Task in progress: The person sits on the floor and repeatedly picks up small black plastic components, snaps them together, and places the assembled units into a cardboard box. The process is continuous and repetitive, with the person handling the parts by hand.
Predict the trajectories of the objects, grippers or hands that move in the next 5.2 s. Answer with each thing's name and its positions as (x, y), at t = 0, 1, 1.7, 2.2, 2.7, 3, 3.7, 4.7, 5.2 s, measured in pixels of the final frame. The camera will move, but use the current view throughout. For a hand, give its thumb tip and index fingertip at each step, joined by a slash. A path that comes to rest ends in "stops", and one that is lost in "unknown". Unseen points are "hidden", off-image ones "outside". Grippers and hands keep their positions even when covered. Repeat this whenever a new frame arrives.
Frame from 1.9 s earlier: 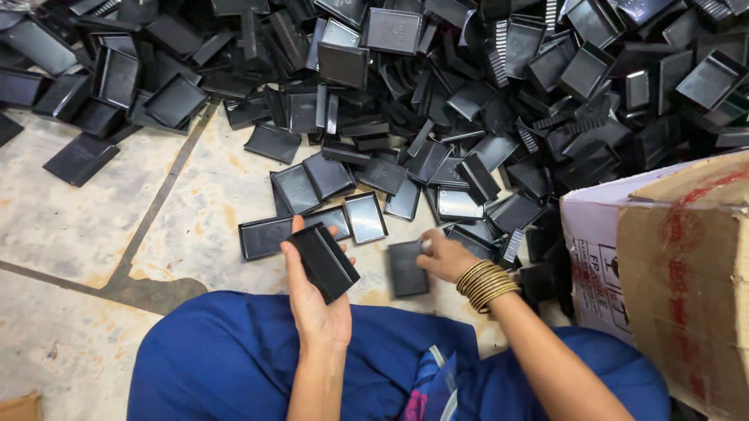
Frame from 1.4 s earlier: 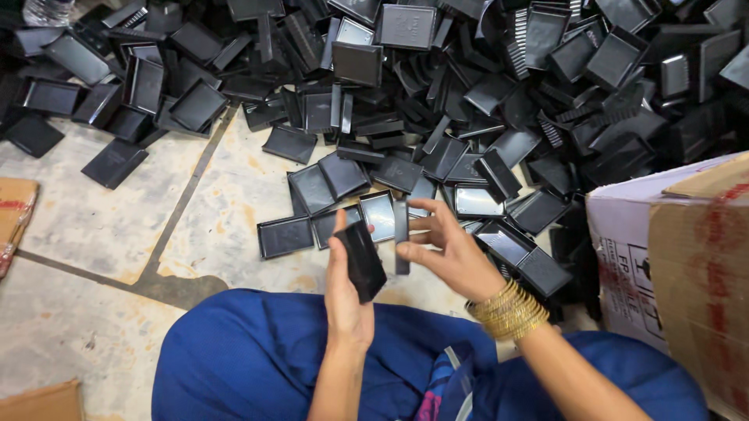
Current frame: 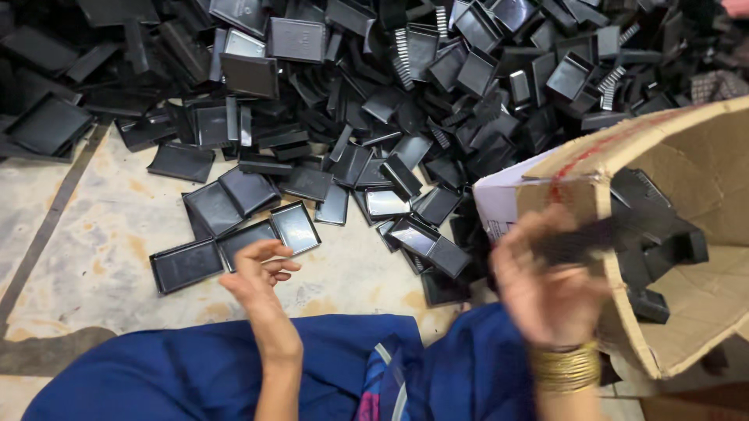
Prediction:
black plastic tray half: (413, 236) (389, 214) (292, 270) (294, 273) (338, 250) outside hidden hidden hidden
black plastic cover half: hidden hidden (309, 262) (299, 267) (346, 251) outside hidden hidden hidden
black plastic tray half: hidden hidden hidden hidden hidden hidden (436, 96) (279, 271) (271, 268)
black plastic cover half: hidden hidden hidden hidden hidden hidden hidden (374, 209) (371, 258)
left hand: (227, 278)/(279, 246) (290, 258)/(304, 252) (274, 256)/(286, 222) (277, 257)/(280, 238) (250, 267)/(264, 249) (245, 265)/(274, 250) (293, 269)/(309, 265) (236, 259)/(269, 237) (229, 256)/(254, 225)
right hand: (568, 262)/(519, 220) (392, 246)/(407, 225) (303, 292)/(312, 215) (312, 287)/(306, 229) (365, 273)/(363, 239) (634, 251)/(536, 176) (441, 112)/(449, 78) (370, 240)/(380, 228) (362, 279)/(381, 238)

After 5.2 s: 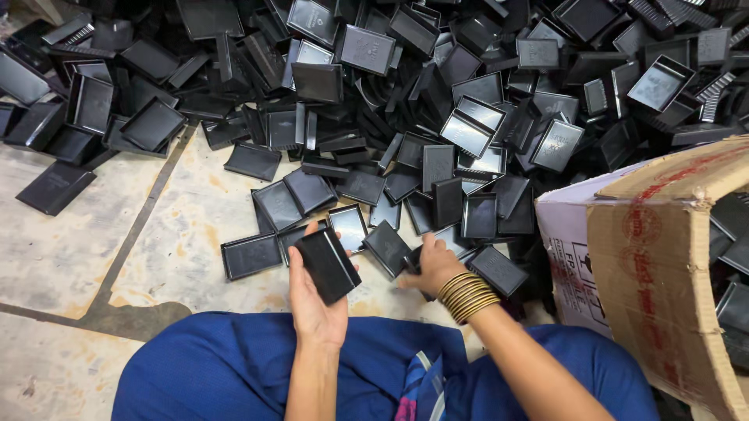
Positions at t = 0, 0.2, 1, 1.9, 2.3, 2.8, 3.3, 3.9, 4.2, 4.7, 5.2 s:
black plastic tray half: (326, 265) (332, 266) (355, 273) (324, 313) outside hidden hidden hidden hidden hidden hidden
black plastic cover half: (419, 264) (413, 269) (364, 271) (326, 310) outside hidden hidden hidden hidden hidden hidden
black plastic tray half: hidden hidden hidden hidden hidden hidden (438, 171) (383, 213) (336, 237) (350, 249) (353, 260)
black plastic cover half: hidden hidden hidden hidden hidden hidden hidden hidden hidden (386, 211) (371, 250)
left hand: (291, 250)/(314, 223) (297, 248)/(323, 224) (330, 252)/(354, 232) (281, 280)/(298, 295) (257, 265)/(290, 249) (296, 254)/(308, 250) (324, 261)/(339, 259) (318, 260)/(309, 250) (353, 256)/(313, 232) (345, 254)/(336, 209) (333, 243)/(347, 213)
right hand: (409, 284)/(430, 245) (418, 291)/(420, 250) (346, 289)/(362, 229) (352, 343)/(357, 315) (719, 281)/(630, 198) (364, 280)/(378, 240) (422, 191)/(460, 151) (376, 244)/(382, 186) (353, 252)/(352, 215) (387, 241)/(393, 189) (370, 272)/(381, 213)

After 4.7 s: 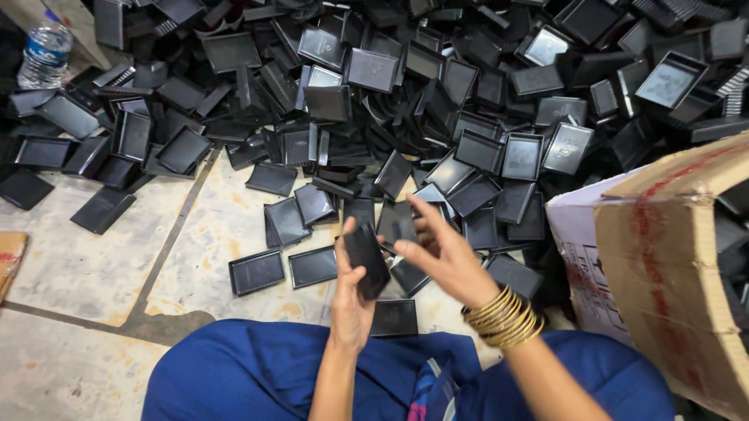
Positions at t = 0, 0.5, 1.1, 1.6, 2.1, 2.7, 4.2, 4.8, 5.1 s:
black plastic tray half: (365, 260) (368, 270) (372, 270) (355, 294) (629, 264) hidden hidden hidden hidden
black plastic cover half: (399, 222) (385, 260) (380, 269) (357, 292) (632, 262) hidden hidden hidden hidden
black plastic tray half: hidden hidden hidden hidden hidden (444, 231) (412, 269) (366, 275) (366, 274)
left hand: (360, 264)/(351, 221) (348, 254)/(362, 225) (352, 257)/(367, 228) (304, 265)/(331, 283) (294, 278)/(344, 248) (312, 257)/(332, 254) (369, 262)/(380, 252) (344, 257)/(362, 234) (346, 257)/(365, 233)
right hand: (399, 250)/(406, 200) (385, 282)/(394, 224) (377, 290)/(379, 231) (375, 316)/(369, 281) (615, 286)/(572, 240) (436, 285)/(455, 264) (407, 284)/(426, 262) (376, 304)/(380, 232) (375, 304)/(381, 231)

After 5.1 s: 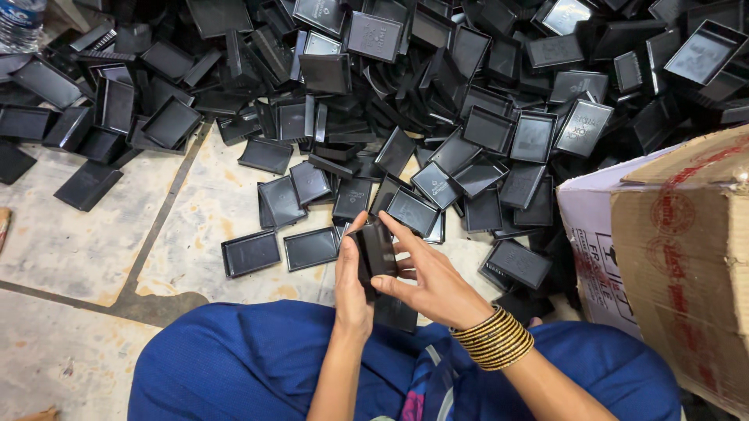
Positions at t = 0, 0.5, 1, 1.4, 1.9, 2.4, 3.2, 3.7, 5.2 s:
black plastic tray half: (365, 257) (367, 261) (357, 300) outside hidden hidden hidden hidden hidden
black plastic cover half: (380, 250) (373, 257) (360, 298) outside hidden hidden hidden hidden hidden
black plastic tray half: hidden hidden hidden hidden hidden hidden (347, 260) (340, 254) (366, 254)
black plastic cover half: hidden hidden hidden hidden hidden (444, 277) (437, 278) (412, 271) (373, 249)
left hand: (344, 239)/(365, 214) (332, 242)/(354, 214) (293, 251)/(334, 283) (294, 247)/(341, 230) (332, 241)/(349, 240) (348, 248)/(361, 240) (325, 238)/(338, 220) (304, 239)/(332, 222) (330, 239)/(345, 214)
right hand: (374, 289)/(381, 213) (365, 287)/(373, 211) (376, 341)/(379, 308) (640, 278)/(627, 216) (465, 239)/(495, 206) (433, 253)/(428, 247) (450, 278)/(430, 249) (424, 270)/(426, 253) (381, 274)/(381, 212)

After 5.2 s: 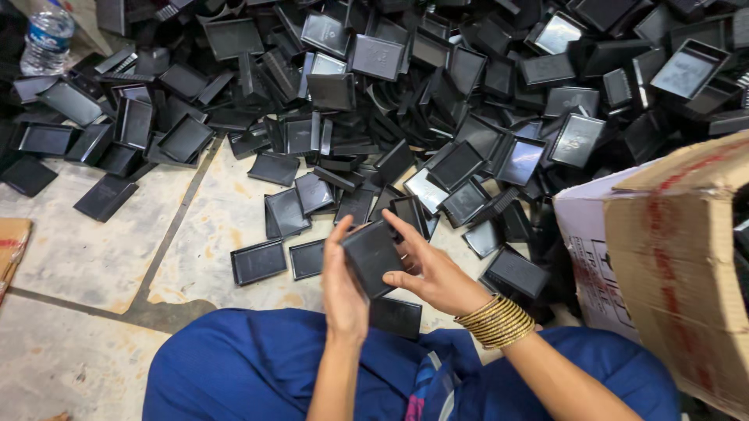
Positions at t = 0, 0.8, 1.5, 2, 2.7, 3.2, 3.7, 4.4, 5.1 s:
black plastic cover with logo: (394, 317) (394, 317) (394, 317) (413, 255) (386, 268) (384, 310) hidden hidden hidden
black plastic tray half: (517, 272) (517, 272) (360, 268) (348, 266) (377, 271) (375, 314) hidden hidden hidden
black plastic tray half: hidden hidden hidden hidden (412, 222) (412, 222) (412, 222) (373, 264) (334, 264)
left hand: (334, 248)/(349, 224) (293, 257)/(329, 236) (326, 246)/(348, 228) (317, 247)/(332, 226) (349, 250)/(367, 223) (334, 258)/(357, 287) (297, 256)/(336, 246) (368, 252)/(364, 243) (301, 253)/(320, 232)
right hand: (383, 281)/(383, 221) (514, 277)/(505, 230) (414, 248)/(406, 240) (420, 286)/(420, 241) (383, 295)/(385, 224) (386, 344)/(390, 315) (481, 256)/(464, 237) (402, 302)/(398, 285) (435, 265)/(436, 244)

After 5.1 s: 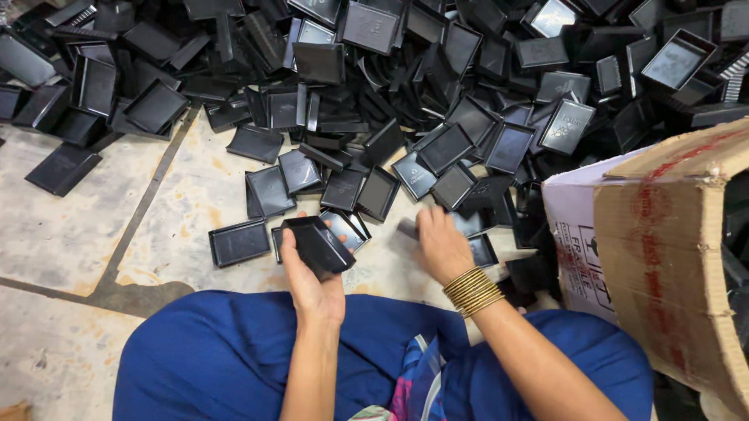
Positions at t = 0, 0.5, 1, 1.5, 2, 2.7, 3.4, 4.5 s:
black plastic tray half: (318, 246) (355, 244) (363, 248) (360, 290) hidden hidden hidden hidden
black plastic cover half: (412, 230) (376, 234) (370, 245) (362, 287) hidden hidden hidden hidden
black plastic tray half: hidden hidden hidden hidden hidden hidden (433, 216) (324, 249)
left hand: (284, 233)/(304, 212) (336, 225)/(348, 201) (333, 230)/(348, 201) (303, 239)/(342, 269) (311, 237)/(357, 227) (338, 248)/(359, 247) (370, 235)/(374, 227) (308, 236)/(330, 210)
right hand: (420, 248)/(422, 227) (380, 258)/(393, 198) (367, 273)/(372, 199) (374, 320)/(379, 299) (599, 279)/(556, 198) (400, 134)/(399, 82) (452, 214)/(442, 191) (410, 226)/(410, 197)

